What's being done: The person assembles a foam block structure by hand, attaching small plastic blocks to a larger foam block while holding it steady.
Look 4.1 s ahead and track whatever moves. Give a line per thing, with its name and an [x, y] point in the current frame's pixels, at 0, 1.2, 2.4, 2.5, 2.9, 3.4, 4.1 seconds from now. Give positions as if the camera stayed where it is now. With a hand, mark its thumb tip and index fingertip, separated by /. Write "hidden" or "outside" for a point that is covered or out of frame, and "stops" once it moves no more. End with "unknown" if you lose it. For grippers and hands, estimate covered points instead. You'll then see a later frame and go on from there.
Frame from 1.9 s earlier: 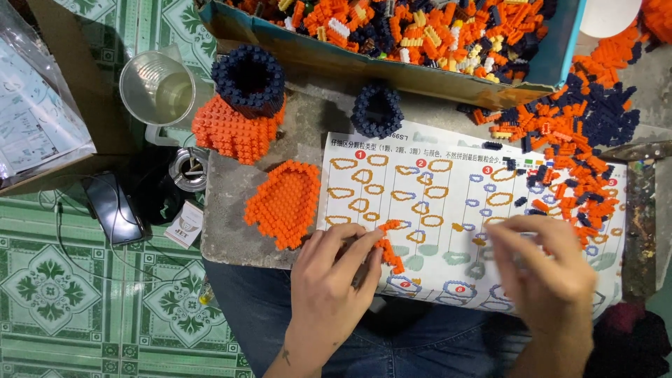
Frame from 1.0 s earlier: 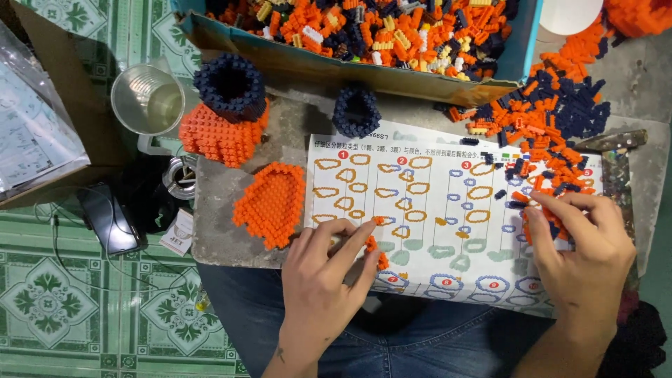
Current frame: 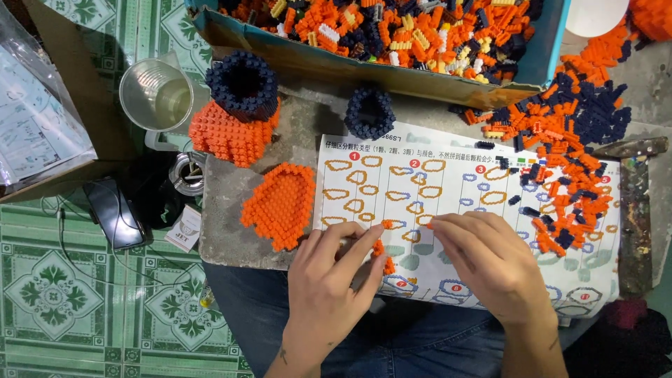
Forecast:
small orange block: [428, 225] [386, 222] [383, 218] [382, 218] [386, 216] hidden hidden
right hand: [438, 242]/[436, 225] [399, 234]/[391, 218] [395, 242]/[386, 216] [396, 241]/[387, 216] [404, 229]/[396, 210] [546, 220]/[552, 205] [558, 190]/[566, 176]

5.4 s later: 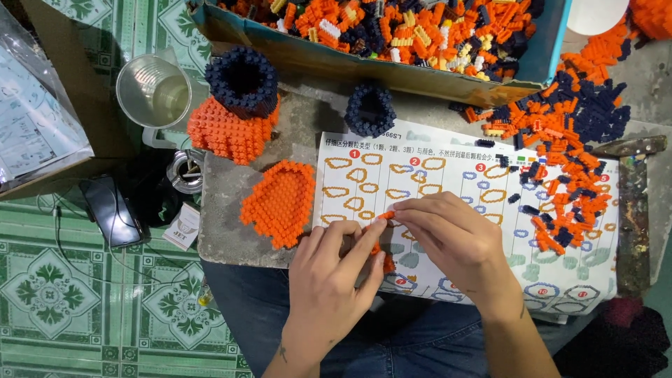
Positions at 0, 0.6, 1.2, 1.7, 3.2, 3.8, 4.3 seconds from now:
orange block strip assembly: [376, 247] [376, 247] [376, 247] [376, 248] [371, 234] stops
small orange block: hidden hidden hidden hidden [454, 226] [399, 216] [398, 215]
right hand: [404, 225]/[398, 214] [401, 230]/[397, 215] [405, 233]/[398, 217] [404, 235]/[397, 216] [461, 237]/[464, 233] [412, 224]/[407, 214] [412, 225]/[406, 216]

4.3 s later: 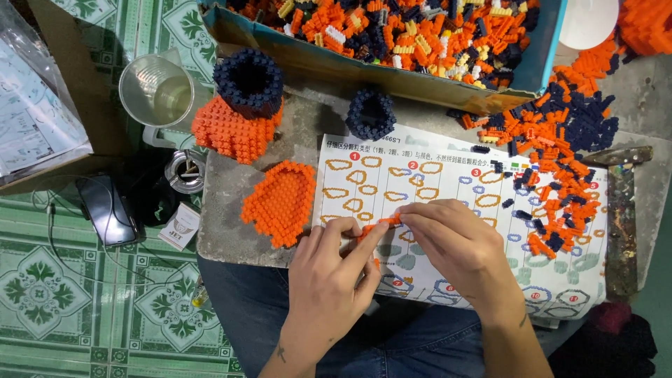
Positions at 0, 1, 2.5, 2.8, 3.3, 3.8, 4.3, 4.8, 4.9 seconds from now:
orange block strip assembly: [369, 232] [374, 246] [374, 249] [375, 251] [375, 252] [374, 253] [374, 256] [361, 241] [361, 240]
left hand: [370, 260]/[382, 225] [373, 256]/[381, 222] [378, 260]/[382, 224] [377, 260]/[383, 225] [377, 261]/[384, 226] [375, 263]/[383, 225] [389, 263]/[388, 219] stops
right hand: [410, 228]/[404, 218] [405, 230]/[400, 210] [594, 220]/[606, 201] [580, 235]/[587, 210] [596, 218]/[602, 198] [581, 219]/[590, 207] [440, 238]/[435, 223] [422, 223]/[411, 212] [421, 223]/[412, 212]

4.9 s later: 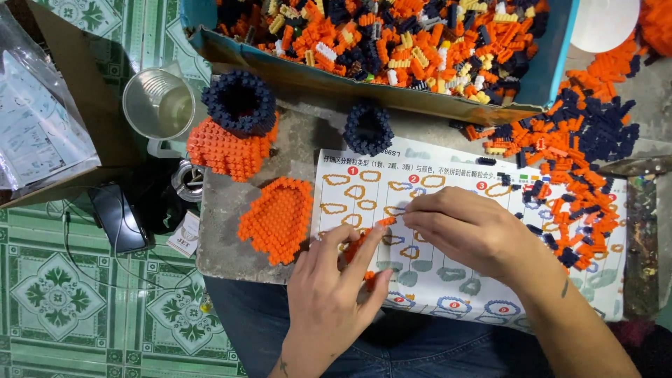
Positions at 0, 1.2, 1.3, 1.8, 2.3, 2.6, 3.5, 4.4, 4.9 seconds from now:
orange block strip assembly: [355, 247] [359, 254] [358, 253] [358, 254] [365, 262] [365, 257] stops
left hand: [385, 271]/[379, 227] [387, 291]/[378, 235] [388, 290]/[376, 235] [389, 291]/[377, 237] [395, 290]/[373, 234] [374, 276]/[364, 258] [386, 280]/[381, 242] stops

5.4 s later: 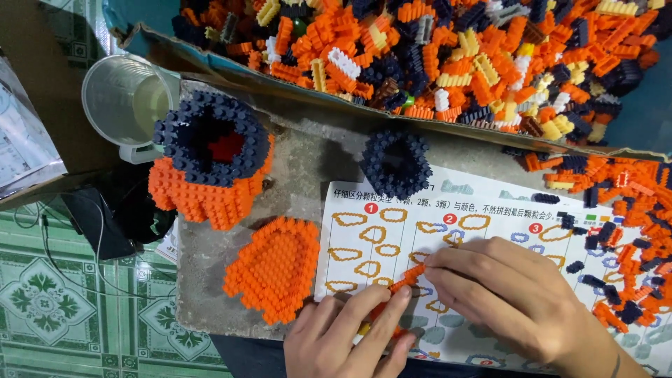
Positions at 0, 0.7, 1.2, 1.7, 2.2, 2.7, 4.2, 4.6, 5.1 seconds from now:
orange block strip assembly: [381, 305] [381, 304] [390, 304] [391, 313] [389, 309] [407, 284] [405, 300] [401, 302] [392, 306]
left hand: [406, 335]/[407, 296] [408, 332]/[405, 293] [403, 322]/[407, 285] [406, 322]/[408, 285] [402, 317]/[406, 282] [406, 287]/[404, 261] [402, 281]/[407, 264] [401, 281]/[406, 267] [400, 283]/[402, 274]
right hand: [433, 287]/[434, 271] [434, 287]/[434, 271] [448, 289]/[445, 276] [464, 295]/[456, 277] [453, 291]/[444, 276] [439, 271]/[437, 267] [435, 266]/[434, 263] [439, 268]/[437, 268] [471, 302]/[469, 286]

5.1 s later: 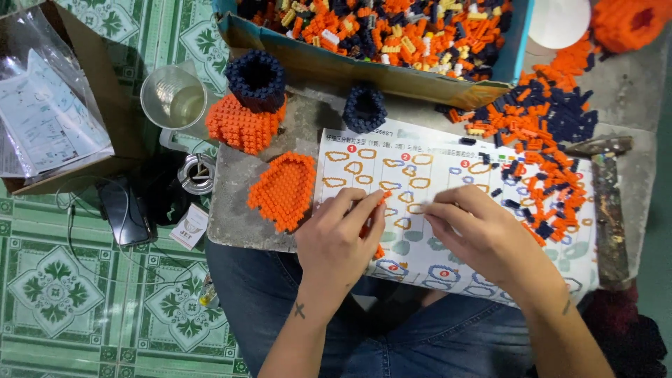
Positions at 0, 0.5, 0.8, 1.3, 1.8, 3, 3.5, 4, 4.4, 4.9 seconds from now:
orange block strip assembly: [371, 223] [372, 225] [376, 225] [372, 229] [370, 229] [373, 232] [380, 234] [381, 232] [378, 231] [384, 229]
small orange block: hidden hidden [523, 143] [459, 173] [396, 203] hidden hidden hidden hidden hidden
left hand: [376, 206]/[376, 194] [380, 213]/[382, 199] [383, 212]/[383, 201] [392, 214]/[387, 205] [391, 213]/[385, 204] [386, 214]/[388, 204] [378, 217]/[391, 199] [379, 218]/[387, 200] stops
right hand: [429, 224]/[425, 208] [513, 239]/[506, 215] [530, 148]/[541, 141] [433, 201]/[425, 196] [406, 202]/[403, 195] [409, 206]/[398, 192] [512, 221]/[521, 199] [513, 243]/[511, 223] [426, 224]/[427, 217] [402, 211]/[402, 202]

